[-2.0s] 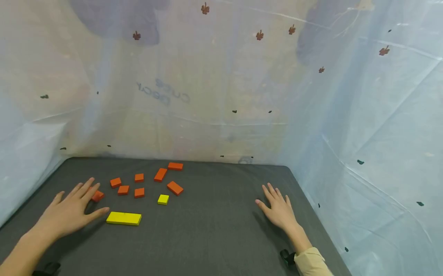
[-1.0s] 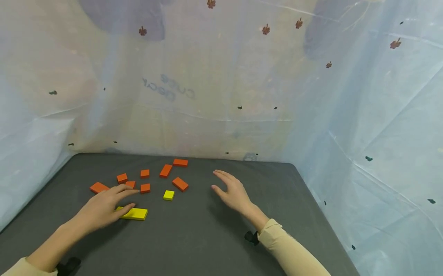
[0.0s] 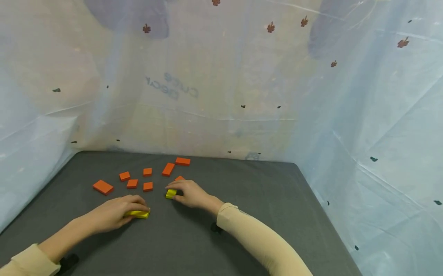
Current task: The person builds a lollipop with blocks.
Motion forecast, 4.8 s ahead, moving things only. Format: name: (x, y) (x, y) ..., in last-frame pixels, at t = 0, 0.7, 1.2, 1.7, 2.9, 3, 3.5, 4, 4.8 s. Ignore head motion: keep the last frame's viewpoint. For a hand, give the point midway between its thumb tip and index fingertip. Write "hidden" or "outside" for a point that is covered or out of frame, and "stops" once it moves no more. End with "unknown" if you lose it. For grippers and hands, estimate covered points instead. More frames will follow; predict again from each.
long yellow block: (136, 213) (136, 212) (136, 217) (149, 217) (196, 224) stops
small yellow square block: (171, 194) (172, 194) (172, 195) (183, 193) (213, 201) (213, 201) (214, 200) (209, 198) (201, 203)
left hand: (138, 217) (139, 215) (143, 212) (153, 211) (200, 218) (201, 218) (193, 225) stops
right hand: (165, 194) (166, 194) (168, 195) (180, 194) (206, 204) (205, 204) (208, 201) (206, 199) (198, 202)

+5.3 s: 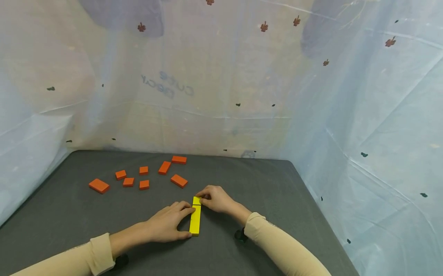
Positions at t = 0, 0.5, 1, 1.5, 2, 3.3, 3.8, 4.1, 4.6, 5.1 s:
orange rectangular block: (179, 180) (179, 180) (179, 180) (179, 180) (180, 181) (187, 186) (195, 191) (196, 194) stops
left hand: (191, 224) (191, 224) (191, 222) (181, 189) (178, 182) (183, 187) (191, 193) (192, 196) stops
right hand: (195, 199) (194, 200) (194, 199) (196, 208) (191, 219) (191, 223) stops

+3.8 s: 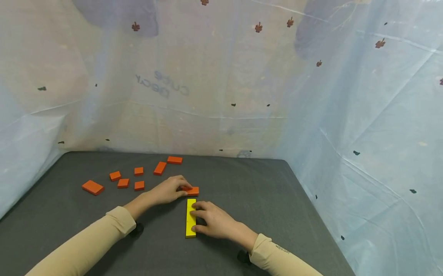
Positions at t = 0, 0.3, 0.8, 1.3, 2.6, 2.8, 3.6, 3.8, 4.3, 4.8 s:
small orange square block: (138, 171) (138, 171) (138, 171) (138, 171) (138, 171) (138, 171) (139, 172) (140, 172) (154, 173) (173, 178)
left hand: (187, 193) (188, 196) (188, 197) (187, 198) (149, 169) (141, 169) (136, 173) (137, 172) (150, 174) (170, 180)
right hand: (187, 223) (187, 223) (187, 223) (187, 223) (188, 211) (188, 212) unknown

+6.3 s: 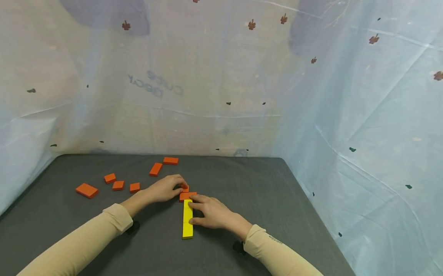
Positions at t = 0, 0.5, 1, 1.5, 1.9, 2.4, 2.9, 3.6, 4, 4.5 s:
small orange square block: (135, 187) (135, 187) (135, 187) (135, 187) (135, 187) (135, 187) (135, 187) (135, 187) (141, 184) (161, 176)
left hand: (182, 191) (182, 191) (182, 190) (182, 190) (179, 187) (150, 177) (133, 184) (132, 189) (139, 185) (160, 178)

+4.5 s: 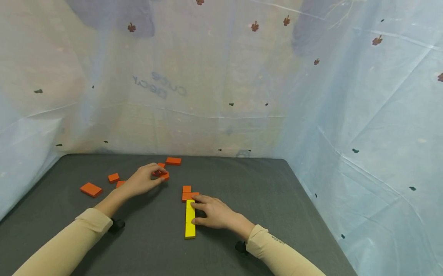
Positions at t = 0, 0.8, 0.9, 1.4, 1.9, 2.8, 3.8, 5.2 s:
small orange square block: (164, 176) (193, 179) (194, 180) (196, 186) stops
left hand: (163, 178) (191, 181) (192, 183) (194, 188) (193, 189) (195, 188) (177, 171) (161, 173)

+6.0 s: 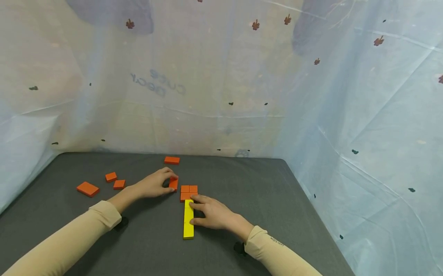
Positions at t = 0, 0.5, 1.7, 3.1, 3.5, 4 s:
left hand: (173, 186) (175, 189) (173, 184) (93, 185) (87, 187) (88, 187)

